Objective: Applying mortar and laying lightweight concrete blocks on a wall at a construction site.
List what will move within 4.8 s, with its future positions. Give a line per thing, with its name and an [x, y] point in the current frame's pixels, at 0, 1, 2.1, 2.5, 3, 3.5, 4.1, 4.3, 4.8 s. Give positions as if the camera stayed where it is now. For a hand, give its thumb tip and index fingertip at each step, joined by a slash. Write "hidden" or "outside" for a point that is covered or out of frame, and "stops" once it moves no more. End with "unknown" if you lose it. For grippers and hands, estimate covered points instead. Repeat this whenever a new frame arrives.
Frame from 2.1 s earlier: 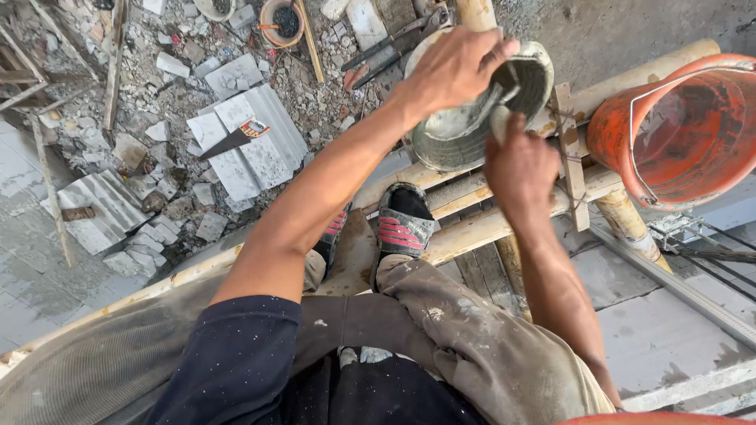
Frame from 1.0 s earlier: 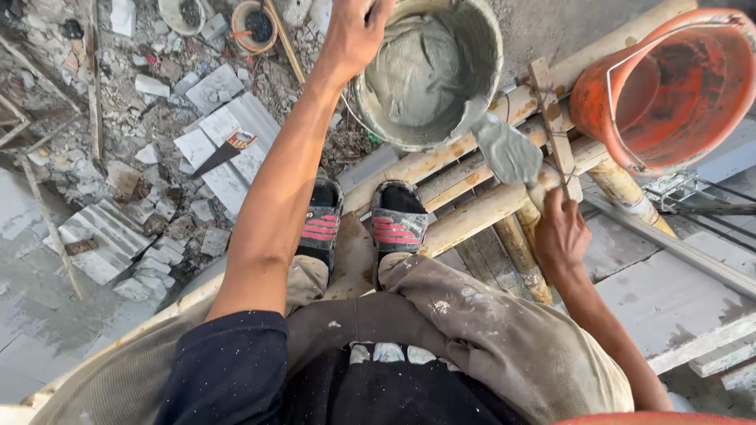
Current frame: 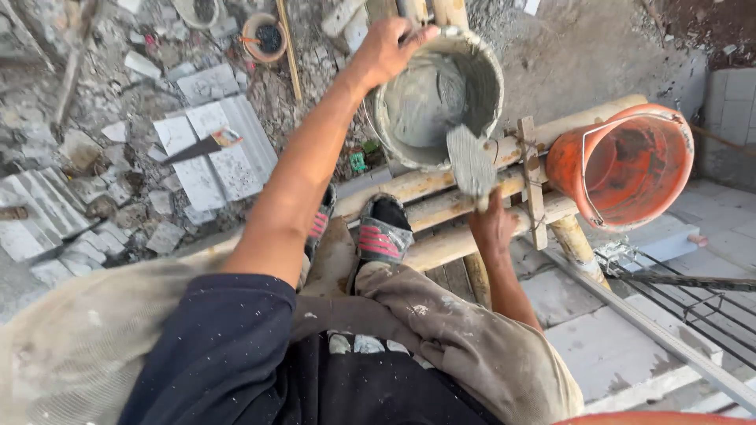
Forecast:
grey mortar bucket: [435, 97] [455, 105] [456, 113] [459, 110] [480, 115] [467, 120] [478, 118] [481, 121] [473, 125]
wooden-handled trowel: [475, 175] [531, 186] [513, 197] [522, 201] [490, 159] [525, 123] [511, 131] [489, 127] [485, 140]
left hand: [433, 31]/[400, 45] [444, 36]/[417, 53] [451, 36]/[427, 59] [450, 33]/[422, 54] [486, 84]/[464, 86] [470, 92]/[447, 96] [465, 87]/[437, 99] [478, 88]/[461, 88] [476, 89]/[452, 97]
right hand: [479, 203]/[494, 194] [491, 211]/[496, 217] [496, 234]/[511, 227] [503, 230]/[501, 236] [511, 177]/[517, 185] [493, 154]/[507, 160] [497, 157]/[504, 151] [483, 155]/[492, 159] [490, 147]/[496, 163]

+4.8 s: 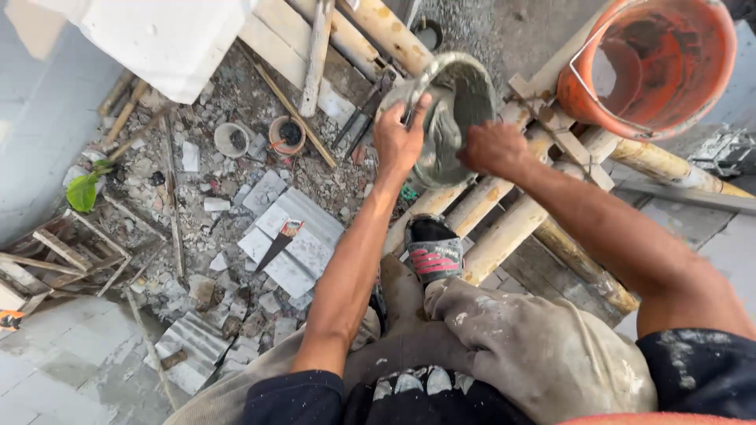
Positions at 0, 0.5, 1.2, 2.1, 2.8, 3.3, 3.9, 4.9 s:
grey mortar bucket: [444, 120] [440, 113] [440, 127] [433, 123] [427, 129] [432, 126] [429, 124] [435, 128]
wooden-handled trowel: [470, 124] [471, 105] [467, 141] [676, 299] outside outside outside [738, 364]
left hand: [424, 92]/[414, 107] [423, 96]/[412, 93] [428, 106]/[416, 122] [437, 101]/[423, 126] [431, 102]/[410, 130] [441, 100]/[417, 127] [433, 96]/[407, 124] [458, 98]/[432, 121]
right hand: [477, 128]/[493, 138] [475, 128]/[493, 137] [488, 159]/[494, 160] [741, 322]/[707, 322] outside outside outside [713, 331]/[714, 344]

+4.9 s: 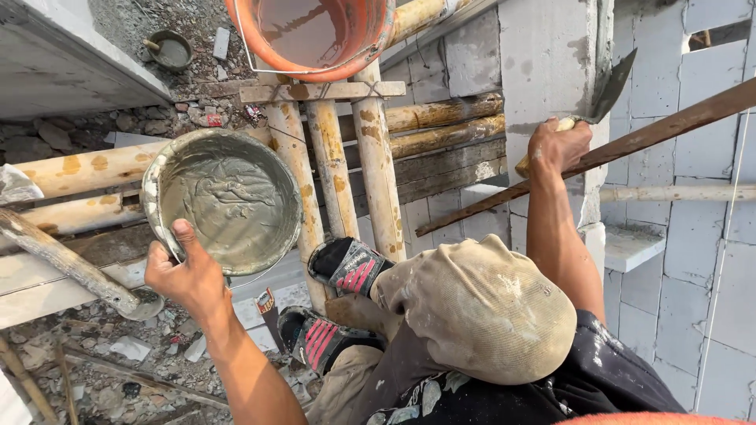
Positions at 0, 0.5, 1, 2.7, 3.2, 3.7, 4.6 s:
grey mortar bucket: [222, 203] [221, 204] [225, 210] [382, 111] stops
wooden-handled trowel: [591, 112] [584, 114] [537, 82] [401, 149] [401, 149] [401, 149] hidden
hatchet: [53, 248] [53, 248] [53, 248] [53, 248] [43, 230] [23, 172] outside
left hand: [179, 217]/[192, 243] [184, 220]/[195, 252] [164, 235]/[177, 262] unknown
right hand: [552, 122]/[561, 130] [540, 122]/[551, 130] [527, 106]/[516, 106] [391, 170]/[384, 177] outside/[472, 4] [76, 249]/[94, 236] [18, 306]/[21, 293]

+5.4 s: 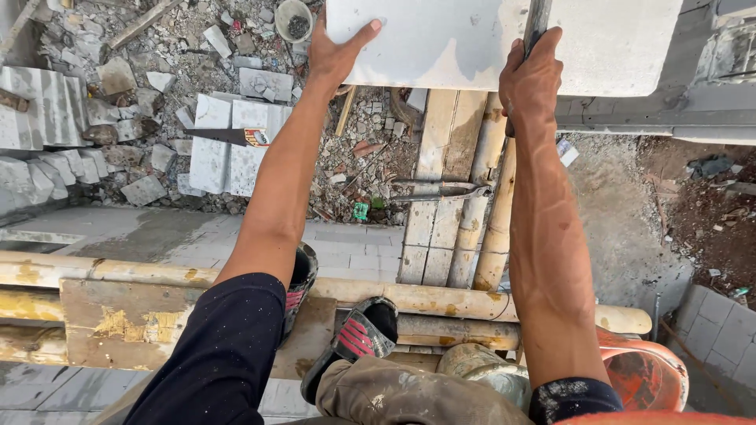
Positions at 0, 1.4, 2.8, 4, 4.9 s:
hatchet: [534, 35] [511, 9] [491, 58] [484, 84] [491, 33]
white lightweight concrete block: [496, 42] [483, 31] [480, 47] hidden [479, 49]
left hand: [378, 35]/[343, 11] [374, 39]/[326, 5] [372, 37]/[336, 9] unknown
right hand: [521, 43]/[533, 48] [515, 48]/[521, 56] [500, 102]/[508, 110] [481, 127]/[490, 138] [504, 45]/[508, 56]

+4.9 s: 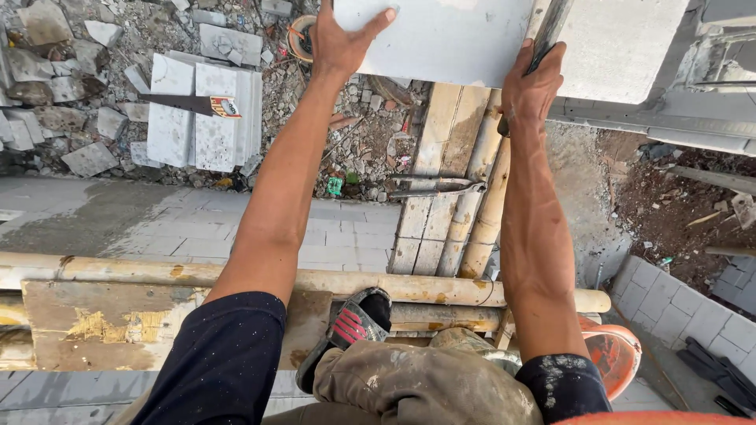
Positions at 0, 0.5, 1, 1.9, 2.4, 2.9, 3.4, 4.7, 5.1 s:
hatchet: [543, 41] [540, 45] [512, 166] [563, 163] [543, 181] [561, 163] [632, 174] [603, 98] [500, 144]
white lightweight concrete block: [502, 42] [503, 42] [503, 42] [521, 118] [518, 126] [517, 109] [525, 108] [481, 64] [475, 69]
right hand: [529, 41]/[531, 53] [534, 29]/[538, 41] [489, 193]/[496, 204] [528, 219]/[534, 224] [509, 226]/[513, 231] [528, 214]/[532, 213] [575, 201]/[582, 204] [557, 140]/[543, 152] [481, 182]/[480, 190]

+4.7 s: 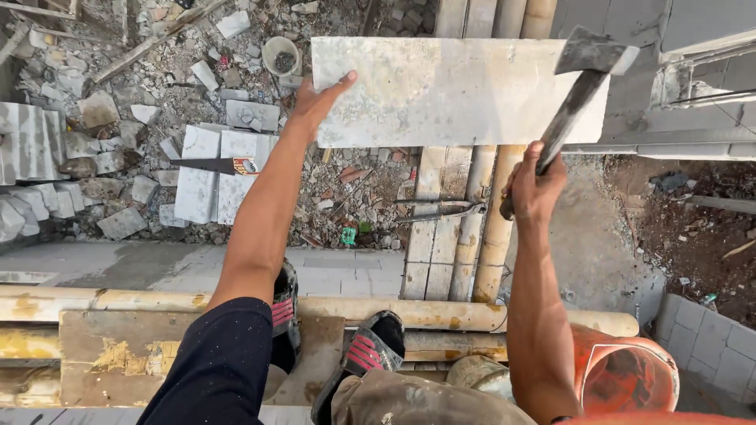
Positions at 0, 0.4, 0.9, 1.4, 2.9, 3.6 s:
hatchet: [572, 109] [489, 160] [490, 145] [485, 132] [643, 150] hidden
white lightweight concrete block: [461, 92] [456, 97] [459, 83] [392, 97] [433, 135] [666, 337]
left hand: [356, 83]/[323, 71] [360, 93]/[335, 82] [360, 86]/[332, 74] [353, 96]/[323, 85] [318, 147]/[313, 115] [636, 278]/[606, 265]
right hand: [534, 143]/[525, 158] [475, 193]/[476, 202] [478, 185]/[475, 202] [471, 154]/[472, 181] [476, 232]/[511, 159] [615, 417]/[723, 413]

